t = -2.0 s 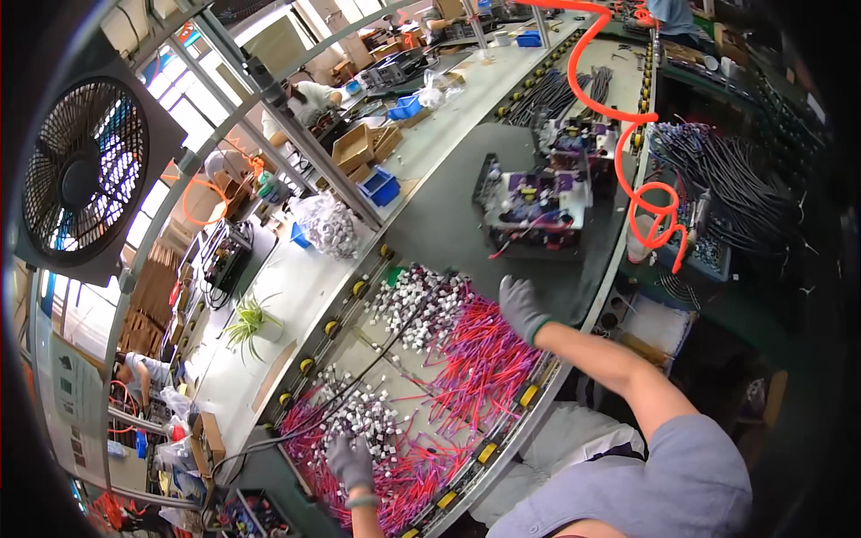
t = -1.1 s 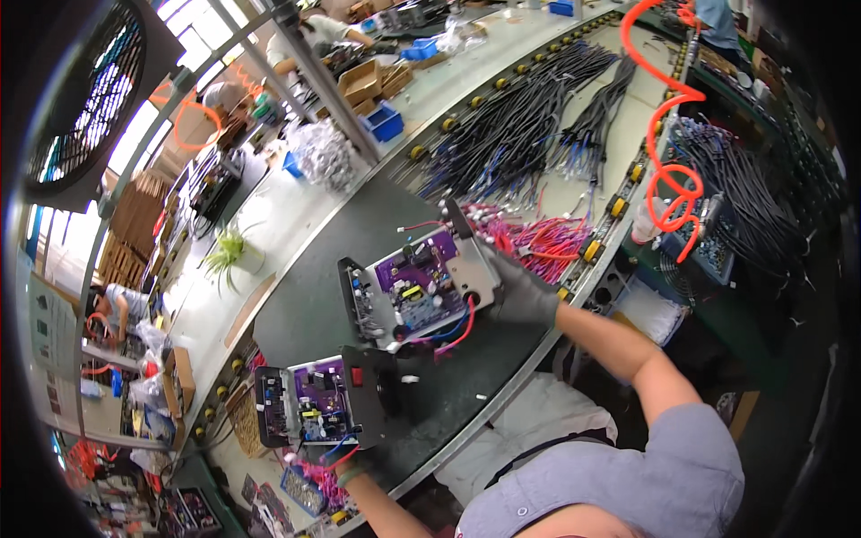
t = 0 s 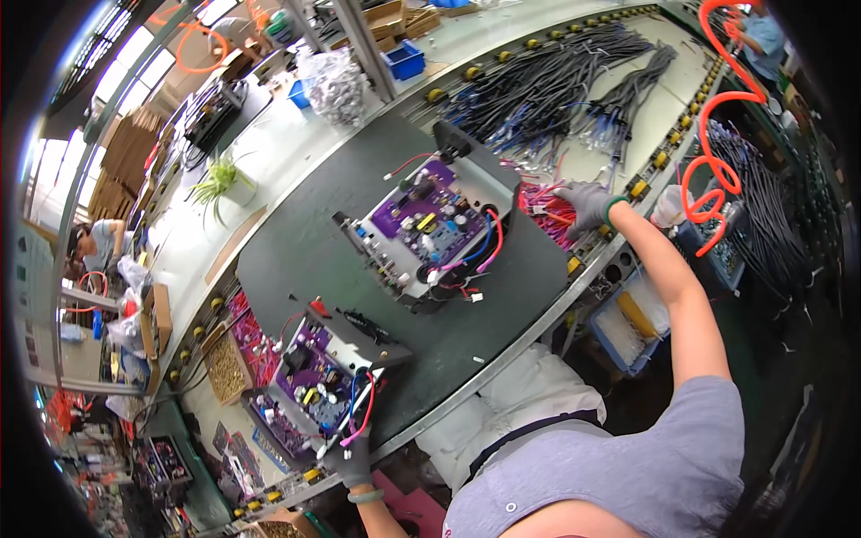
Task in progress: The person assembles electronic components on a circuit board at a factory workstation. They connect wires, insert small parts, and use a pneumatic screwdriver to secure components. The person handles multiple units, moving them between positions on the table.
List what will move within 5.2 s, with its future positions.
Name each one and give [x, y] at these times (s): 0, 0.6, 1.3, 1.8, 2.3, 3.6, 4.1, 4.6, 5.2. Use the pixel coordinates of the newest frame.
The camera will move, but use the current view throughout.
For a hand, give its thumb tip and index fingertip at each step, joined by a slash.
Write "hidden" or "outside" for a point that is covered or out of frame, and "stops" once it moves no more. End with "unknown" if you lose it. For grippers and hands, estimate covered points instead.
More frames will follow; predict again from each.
metal chassis with purple circuit board: [320, 381] [304, 360] [304, 360] [304, 360] [304, 360] [326, 342] [368, 304] [361, 298] [362, 295]
red-handled cutting pliers: [552, 204] [536, 276] [511, 285] [506, 329] [387, 380] [519, 280] stops
left hand: [364, 428]/[316, 426] [354, 417]/[324, 424] [481, 276]/[477, 270] [453, 339]/[448, 332] [374, 409]/[377, 401] [355, 398]/[337, 389] [394, 364]/[349, 350] [346, 363]/[323, 345] [324, 290]/[314, 277]
right hand: [572, 232]/[558, 189] [553, 291]/[546, 255] [519, 301]/[508, 268] [508, 340]/[496, 318] [408, 392]/[383, 364] [503, 315]/[490, 308] [330, 254]/[322, 255] [349, 233]/[342, 233] [359, 222]/[355, 223]

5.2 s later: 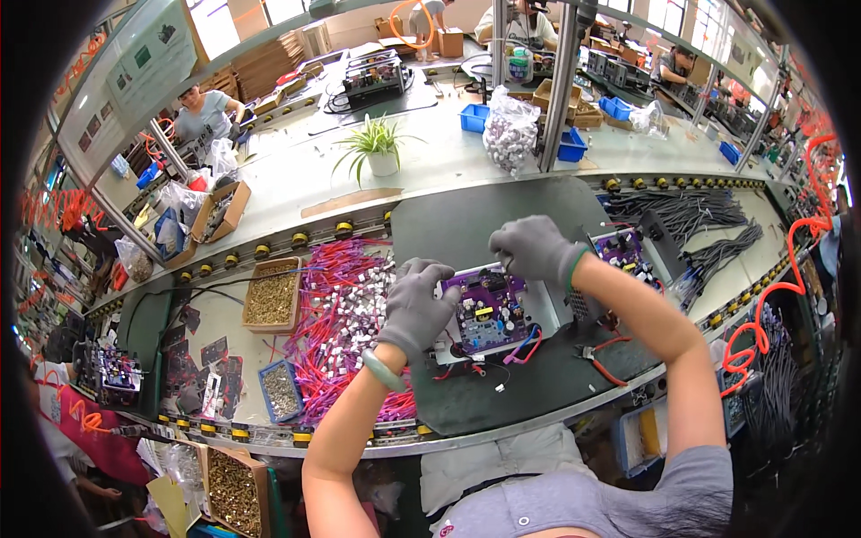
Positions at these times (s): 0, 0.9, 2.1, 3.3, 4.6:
left hand: [453, 288]/[447, 273] [451, 290]/[446, 277] [448, 292]/[445, 279] [504, 293]/[504, 289] [453, 294]/[451, 286]
right hand: [505, 253]/[499, 252] [509, 262]/[505, 260] [509, 264]/[510, 269] [518, 298]/[520, 291] [513, 307]/[514, 305]

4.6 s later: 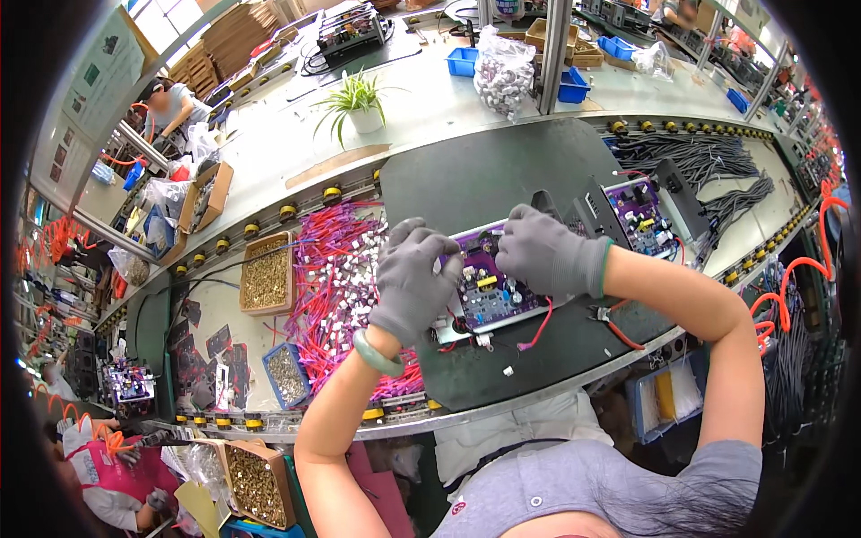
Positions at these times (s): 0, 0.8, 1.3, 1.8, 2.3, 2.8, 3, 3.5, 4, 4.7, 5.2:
left hand: [454, 259]/[450, 251] [530, 253]/[519, 244] [525, 260]/[518, 266] [450, 278]/[456, 269] [453, 297]/[458, 286] [466, 319]/[466, 307] [476, 353]/[477, 344] [443, 239]/[436, 243] [446, 233]/[443, 236] [438, 240]/[436, 240] [443, 240]/[438, 240]
right hand: [521, 270]/[522, 267] [539, 252]/[535, 245] [531, 253]/[536, 251] [522, 254]/[532, 255] [526, 255]/[524, 255] [482, 300]/[487, 290] [477, 291]/[478, 282] [498, 343]/[490, 336] [476, 306]/[475, 296] [460, 327]/[456, 316] [450, 323]/[451, 312]

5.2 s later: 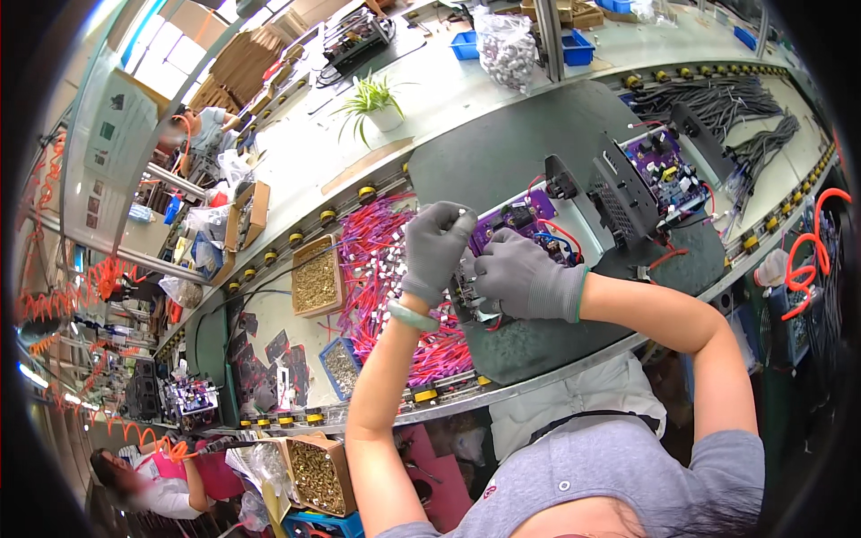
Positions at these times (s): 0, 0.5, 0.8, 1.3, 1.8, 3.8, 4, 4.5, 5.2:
left hand: [471, 217]/[467, 218] [477, 251]/[471, 238] [451, 255]/[446, 231] [453, 248]/[436, 226] [456, 284]/[453, 245] [468, 277]/[439, 232] [464, 280]/[438, 234] [463, 279]/[430, 231] [396, 286]/[393, 282]
right hand: [489, 297]/[489, 285] [469, 286]/[472, 269] [469, 269]/[464, 259] [485, 247]/[477, 245] [488, 250]/[477, 246] [473, 252]/[471, 253] [468, 253]/[471, 257] [471, 255]/[477, 260] [563, 226]/[549, 219]

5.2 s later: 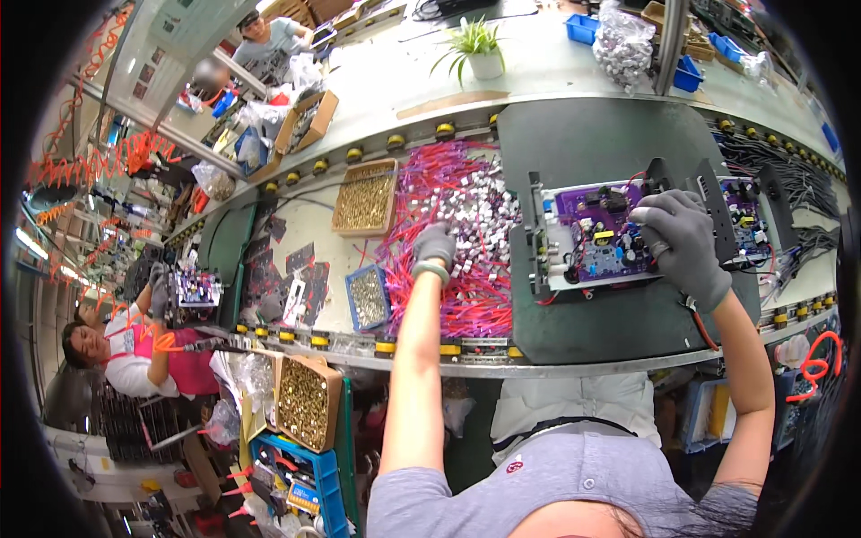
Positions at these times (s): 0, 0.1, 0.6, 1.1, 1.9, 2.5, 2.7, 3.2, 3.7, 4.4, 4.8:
red-purple wire with white connectors: hidden hidden [405, 209] [578, 190] [572, 195] [571, 203] [552, 209] [546, 200] [549, 200] [547, 206] hidden
left hand: [446, 232]/[443, 228] [446, 237]/[444, 235] [427, 229]/[435, 223] [576, 212]/[566, 209] [571, 229]/[560, 184] [560, 209]/[564, 197] [550, 222]/[556, 219] [546, 204]/[537, 193] [540, 226]/[527, 186] [538, 225]/[533, 191] [465, 205]/[456, 196]
right hand: [649, 228]/[641, 216] [648, 231]/[640, 218] [640, 233]/[639, 222] [638, 231]/[636, 221] [636, 227]/[638, 223] [599, 213]/[590, 197] [560, 223]/[550, 212] [557, 207]/[557, 200] [567, 202]/[565, 197] [560, 212]/[561, 204] [659, 218]/[657, 202]

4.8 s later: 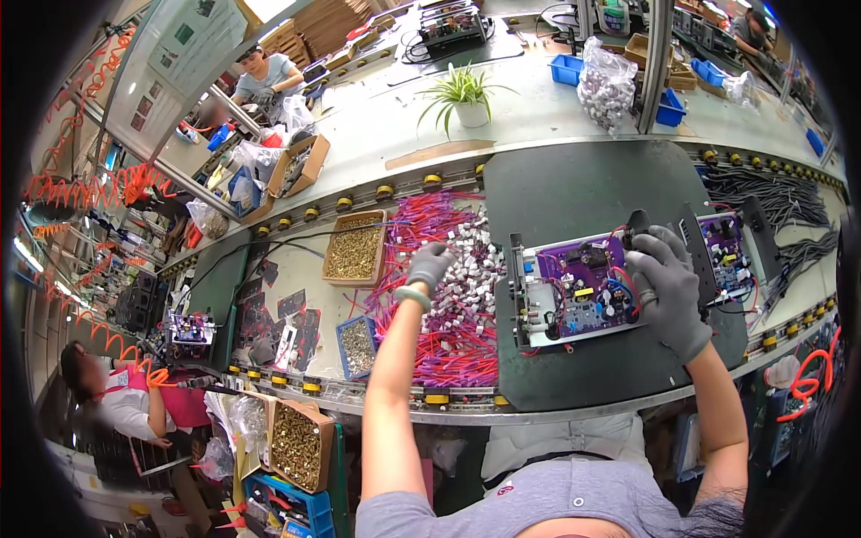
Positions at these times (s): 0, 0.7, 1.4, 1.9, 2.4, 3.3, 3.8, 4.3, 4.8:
red-purple wire with white connectors: hidden hidden hidden hidden hidden hidden hidden [463, 353] [384, 309]
left hand: [452, 254]/[444, 245] [428, 297]/[423, 295] [415, 319]/[411, 316] [447, 290]/[444, 287] [476, 360]/[478, 345] [426, 312]/[424, 309] [486, 352]/[478, 342] [472, 359]/[466, 347] [417, 314]/[426, 316]
right hand: [639, 269]/[637, 253] [639, 267]/[635, 255] [645, 259]/[639, 244] [652, 260]/[642, 246] [635, 266]/[634, 252] [636, 264]/[635, 254] [599, 293]/[598, 284] [599, 306]/[597, 301] [571, 332]/[564, 303]

